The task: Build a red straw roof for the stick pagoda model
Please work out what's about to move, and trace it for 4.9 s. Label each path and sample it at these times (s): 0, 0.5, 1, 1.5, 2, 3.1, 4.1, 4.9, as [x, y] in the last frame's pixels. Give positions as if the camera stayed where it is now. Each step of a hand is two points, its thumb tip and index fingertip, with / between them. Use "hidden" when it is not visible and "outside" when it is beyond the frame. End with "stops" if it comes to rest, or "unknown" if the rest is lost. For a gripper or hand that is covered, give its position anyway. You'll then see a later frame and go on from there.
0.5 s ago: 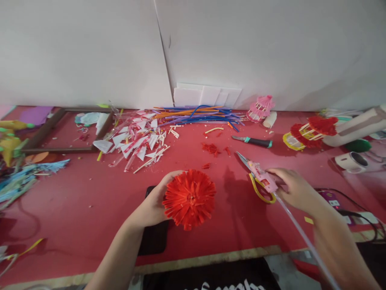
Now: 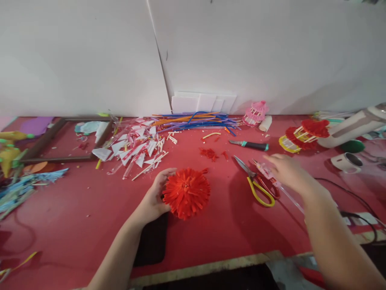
pink hot glue gun: [265, 171] [274, 177] stops
small red straw piece: hidden hidden [214, 153] [206, 198] [210, 224] [211, 193] hidden hidden
left hand: [181, 206]/[176, 172] [167, 203]/[167, 176] [152, 191]/[152, 185] [188, 209]/[193, 200] [197, 222]/[206, 229] [188, 198]/[185, 174] [191, 190]/[191, 173] [190, 190]/[192, 173]
right hand: [267, 164]/[259, 161] [214, 159]/[213, 160] [215, 155]/[215, 152] [204, 204]/[206, 180] [206, 248]/[210, 217] [219, 193]/[213, 194] [210, 184]/[203, 190] [212, 195]/[206, 195]

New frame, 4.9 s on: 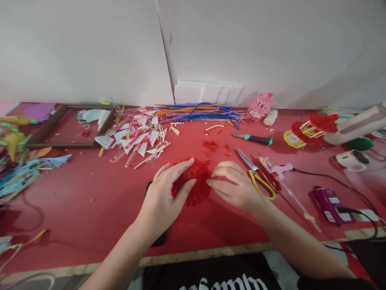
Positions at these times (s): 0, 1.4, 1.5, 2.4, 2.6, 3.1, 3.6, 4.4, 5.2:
pagoda model with red straw roof: [193, 179] [193, 178] [193, 178] [189, 182] [190, 184] [188, 184] [189, 184] [190, 190] [190, 189]
scissors with yellow and red handles: [255, 171] [255, 171] [255, 171] [254, 170] [254, 171] [245, 178] [235, 210] [231, 213] [230, 213]
left hand: [191, 179]/[193, 163] [193, 179]/[195, 164] [193, 179]/[195, 164] [185, 203]/[174, 168] [188, 199]/[183, 182] [192, 195]/[180, 175] [190, 197]/[179, 177] [191, 201]/[183, 185] [192, 202]/[185, 190]
right hand: [213, 185]/[206, 185] [207, 178]/[204, 175] [206, 177]/[204, 178] [254, 172]/[253, 174] [267, 190]/[264, 179] [253, 194]/[253, 187] [234, 224]/[237, 233] [225, 221]/[241, 233] [221, 220]/[241, 231]

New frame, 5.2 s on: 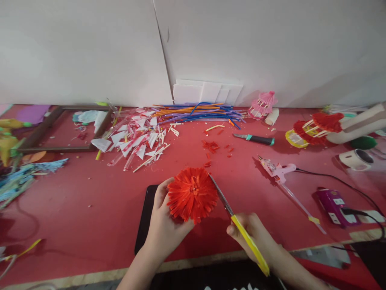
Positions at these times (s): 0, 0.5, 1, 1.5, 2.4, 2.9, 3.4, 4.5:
left hand: [194, 207]/[187, 194] [188, 208]/[190, 202] [190, 211]/[192, 206] [189, 212]/[192, 208] [188, 204]/[189, 195] [184, 202]/[193, 192] [185, 202]/[194, 195] [187, 202]/[187, 178]
right hand: [224, 225]/[245, 235] [239, 231]/[244, 246] [241, 231]/[245, 247] [235, 226]/[251, 244] [230, 226]/[248, 241] [241, 225]/[240, 243] [235, 221]/[238, 238] [239, 223]/[239, 243]

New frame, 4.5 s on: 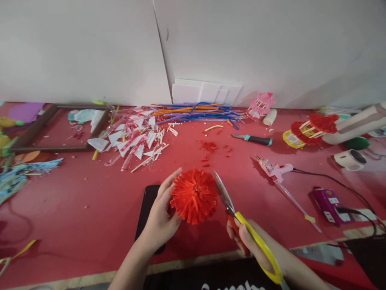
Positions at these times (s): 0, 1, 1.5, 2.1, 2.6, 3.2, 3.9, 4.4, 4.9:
left hand: [186, 203]/[185, 178] [191, 206]/[187, 191] [186, 206]/[188, 194] [187, 206]/[188, 194] [187, 207]/[188, 198] [186, 206]/[189, 198] [188, 206]/[189, 190] [188, 205]/[187, 187] [184, 210]/[187, 191]
right hand: [238, 222]/[237, 243] [228, 223]/[246, 240] [238, 225]/[240, 243] [235, 224]/[243, 243] [234, 225]/[247, 248] [233, 225]/[246, 243] [232, 224]/[248, 241] [239, 228]/[238, 247] [237, 229]/[238, 247]

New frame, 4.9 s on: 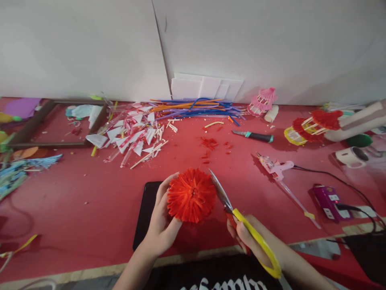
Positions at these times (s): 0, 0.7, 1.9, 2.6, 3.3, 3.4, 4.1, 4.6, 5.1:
left hand: [183, 207]/[187, 188] [183, 204]/[185, 188] [180, 198]/[186, 186] [180, 197]/[188, 188] [181, 197]/[188, 188] [180, 197]/[187, 187] [180, 198]/[188, 188] [181, 198]/[189, 189] [176, 193]/[176, 171]
right hand: [236, 226]/[237, 243] [234, 227]/[240, 241] [234, 226]/[238, 238] [230, 223]/[237, 233] [236, 221]/[237, 231] [235, 227]/[235, 233] [234, 220]/[239, 233] [232, 217]/[247, 234] [239, 219]/[239, 239]

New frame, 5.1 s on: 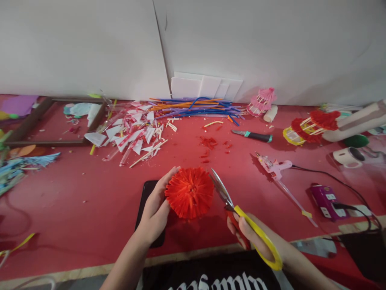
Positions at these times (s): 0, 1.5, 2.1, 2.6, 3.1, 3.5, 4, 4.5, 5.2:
left hand: [175, 192]/[175, 170] [188, 203]/[182, 189] [184, 203]/[186, 192] [184, 204]/[187, 192] [176, 197]/[186, 183] [177, 198]/[186, 184] [176, 199]/[186, 185] [178, 201]/[184, 184] [176, 200]/[184, 183]
right hand: [237, 218]/[238, 238] [231, 217]/[244, 237] [233, 217]/[239, 237] [230, 219]/[244, 236] [234, 217]/[236, 238] [232, 216]/[239, 233] [230, 215]/[240, 232] [231, 226]/[233, 237] [229, 219]/[244, 231]

